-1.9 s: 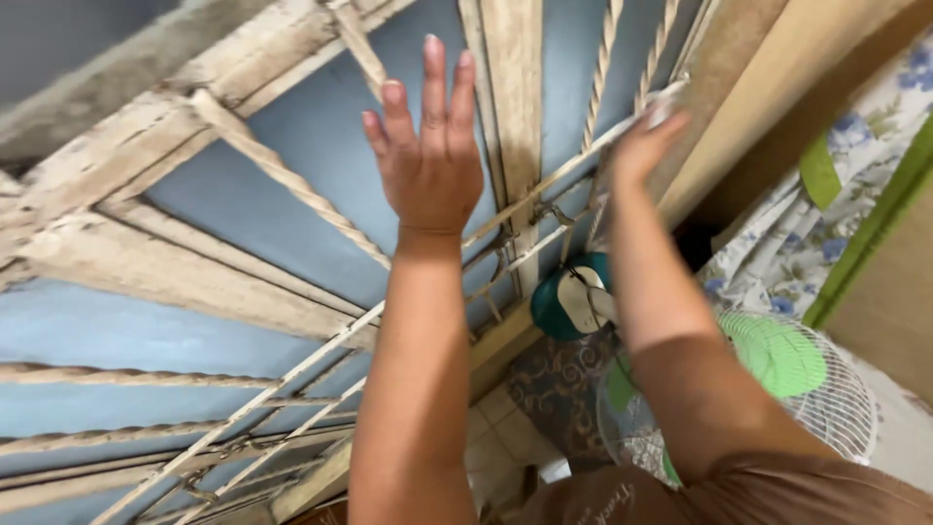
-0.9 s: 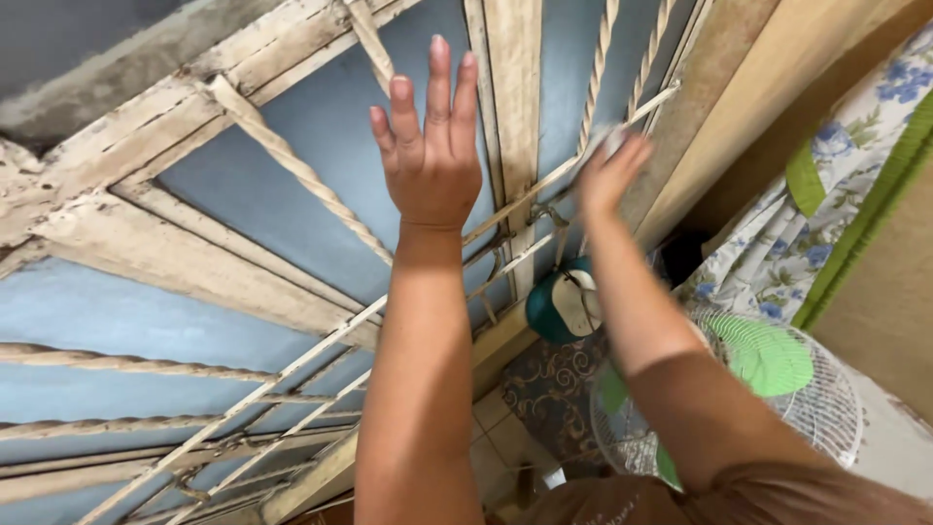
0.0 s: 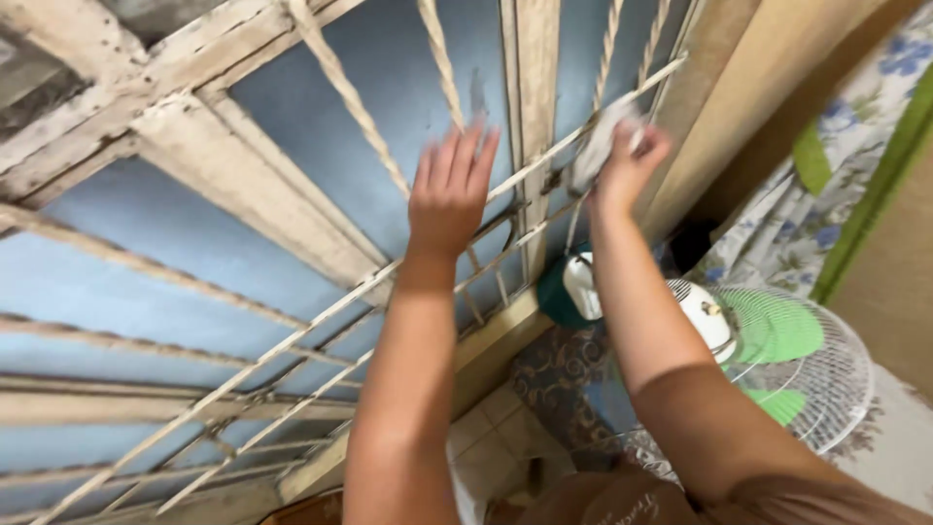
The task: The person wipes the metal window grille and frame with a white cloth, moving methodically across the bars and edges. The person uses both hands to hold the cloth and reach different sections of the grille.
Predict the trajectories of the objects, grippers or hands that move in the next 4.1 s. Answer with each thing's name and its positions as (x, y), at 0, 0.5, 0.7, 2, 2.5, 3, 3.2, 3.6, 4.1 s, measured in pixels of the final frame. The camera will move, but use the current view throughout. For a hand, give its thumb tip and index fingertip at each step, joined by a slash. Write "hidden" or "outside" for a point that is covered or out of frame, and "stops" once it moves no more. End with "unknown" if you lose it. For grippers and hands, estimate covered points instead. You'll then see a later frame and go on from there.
white cloth: (604, 140) (588, 129) (587, 136) (589, 128) (562, 160) (570, 145) (504, 199) (505, 195) (492, 233)
left hand: (476, 164)/(492, 130) (421, 271)/(422, 262) (426, 260)/(426, 254) (427, 256)/(422, 254) (430, 249)/(418, 252) (425, 250)/(418, 252) (427, 246)/(419, 249) (423, 249)/(419, 249) (419, 248)/(417, 251)
right hand: (616, 129)/(631, 132) (590, 125)/(608, 122) (581, 140)/(604, 137) (591, 134)/(610, 131) (567, 153)/(586, 156) (569, 152)/(592, 150) (506, 193)/(528, 197) (506, 201)/(520, 204) (504, 226)/(514, 225)

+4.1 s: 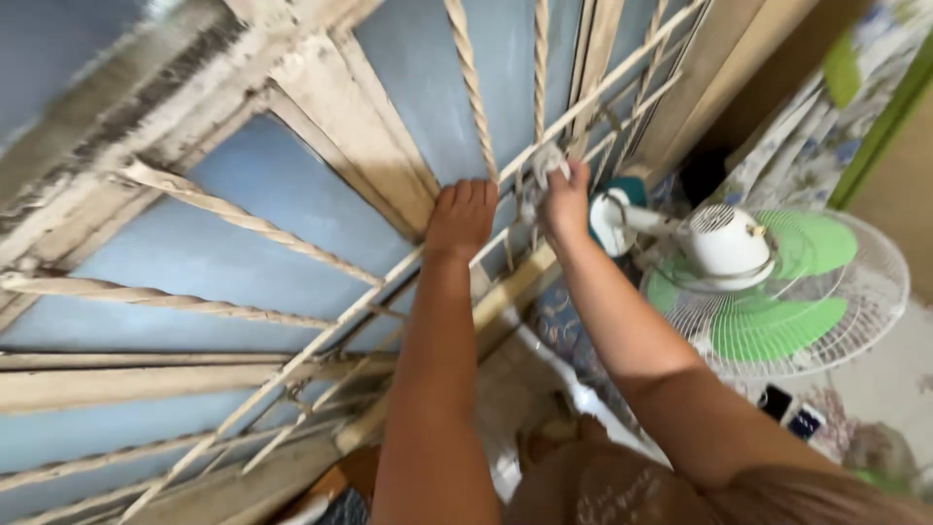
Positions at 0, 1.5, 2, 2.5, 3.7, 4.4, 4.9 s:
white cloth: (545, 168) (523, 145) (534, 139) (514, 158) (502, 165) (438, 235) (414, 240)
left hand: (491, 189)/(485, 192) (402, 274)/(405, 255) (390, 275)/(396, 269) (403, 274)/(407, 256) (399, 273)/(411, 255) (397, 289)/(410, 268) (334, 323)/(306, 307)
right hand: (560, 159)/(568, 157) (519, 140)/(531, 148) (529, 134)/(545, 130) (519, 153)/(537, 155) (486, 180)/(506, 181) (441, 241)/(455, 223) (418, 232)/(447, 229)

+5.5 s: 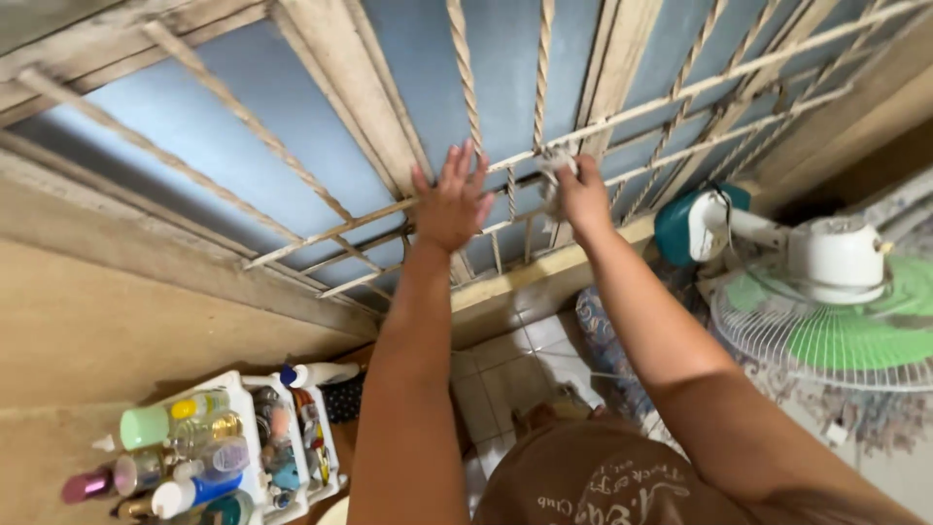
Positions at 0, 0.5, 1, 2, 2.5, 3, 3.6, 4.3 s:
white cloth: (555, 169) (471, 239) (433, 263) (488, 229) (447, 234) (337, 263) (107, 149) (66, 137)
left hand: (495, 189)/(488, 152) (455, 233)/(442, 221) (372, 268)/(364, 256) (488, 199)/(463, 189) (435, 247)/(389, 216) (282, 255)/(272, 262) (154, 138)/(127, 159) (82, 106)/(73, 130)
right hand: (560, 159)/(563, 161) (495, 237)/(498, 216) (501, 234)/(501, 211) (490, 268)/(495, 199) (430, 206)/(433, 186) (386, 179)/(384, 144) (351, 112)/(374, 63) (466, 36)/(482, 27)

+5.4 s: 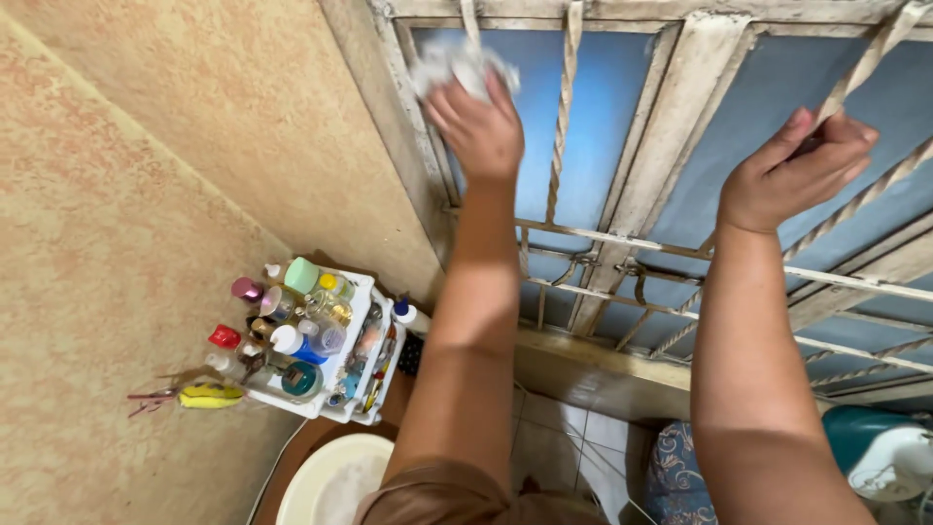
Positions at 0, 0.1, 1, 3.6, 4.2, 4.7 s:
white cloth: (461, 70) (472, 124) (481, 137) (401, 81) (461, 47) (474, 149)
left hand: (492, 72)/(452, 73) (499, 124)/(470, 134) (500, 126)/(476, 121) (488, 27)/(448, 9) (491, 40)/(455, 44) (496, 138)/(477, 138)
right hand: (808, 120)/(868, 126) (808, 120)/(868, 127) (808, 121)/(841, 120) (794, 128)/(811, 131) (792, 131)/(849, 147) (790, 131)/(818, 123)

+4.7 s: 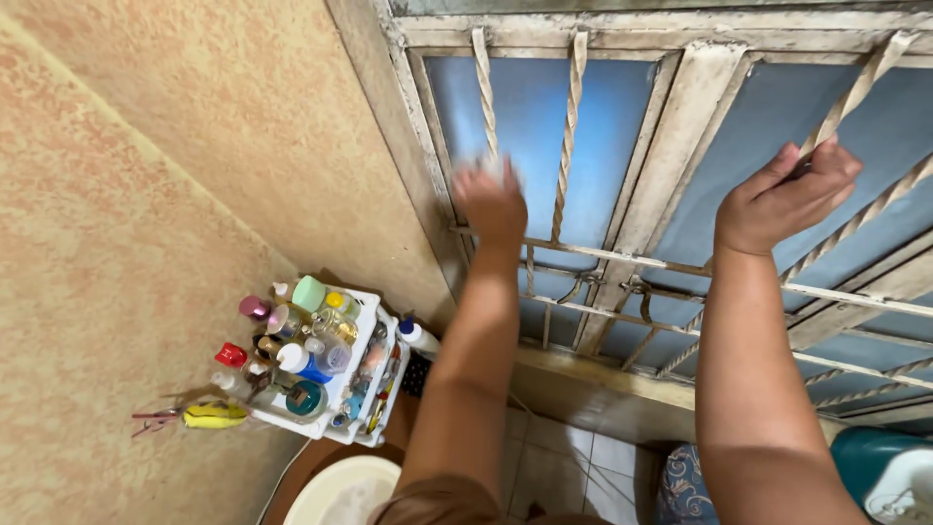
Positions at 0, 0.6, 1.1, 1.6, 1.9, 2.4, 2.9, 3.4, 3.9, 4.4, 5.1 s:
white cloth: (484, 169) (496, 217) (546, 134) (531, 121) (544, 140) (544, 114) (539, 224) (536, 72) (536, 219) (547, 89) (528, 214)
left hand: (506, 159)/(487, 158) (519, 217)/(486, 216) (590, 126)/(556, 139) (575, 110)/(539, 111) (589, 125)/(562, 145) (585, 108)/(550, 114) (556, 211)/(554, 217) (597, 66)/(553, 70) (576, 208)/(552, 221) (600, 83)/(561, 93) (519, 206)/(511, 197)
right hand: (796, 153)/(823, 145) (804, 156)/(859, 156) (798, 158)/(817, 152) (768, 151)/(828, 165) (788, 156)/(834, 146) (779, 154)/(824, 145) (788, 157)/(840, 160) (788, 159)/(842, 162) (794, 152)/(834, 142) (789, 156)/(820, 142) (529, 233)/(554, 195)

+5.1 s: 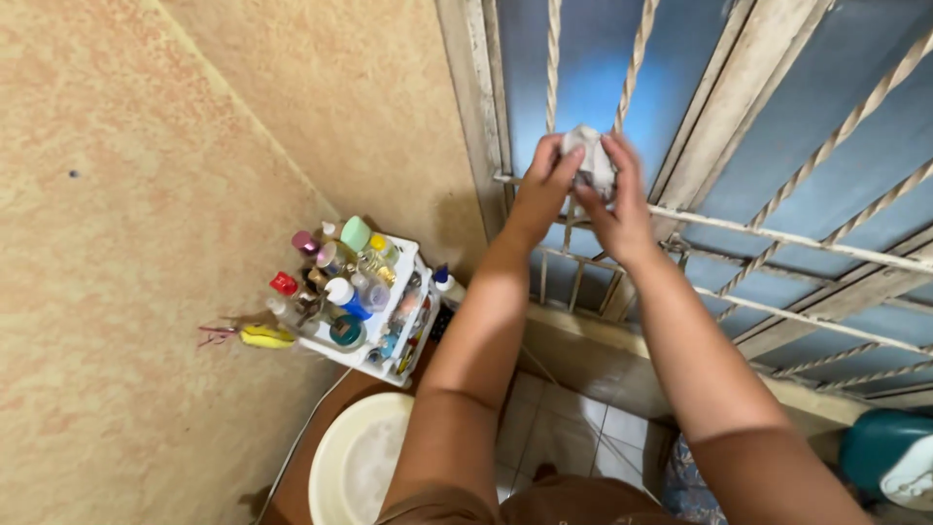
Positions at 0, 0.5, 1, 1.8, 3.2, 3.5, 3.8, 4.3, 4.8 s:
white cloth: (588, 157) outside (488, 24) (508, 58) (495, 65) (484, 67) (509, 168) (518, 116) (499, 109)
left hand: (580, 148)/(570, 142) (455, 52)/(432, 21) (461, 65)/(441, 31) (468, 66)/(446, 33) (465, 65)/(445, 33) (463, 64)/(442, 33) (463, 66)/(441, 41) (466, 64)/(446, 41) (461, 66)/(439, 34)
right hand: (587, 175)/(617, 138) (488, 6)/outside unknown

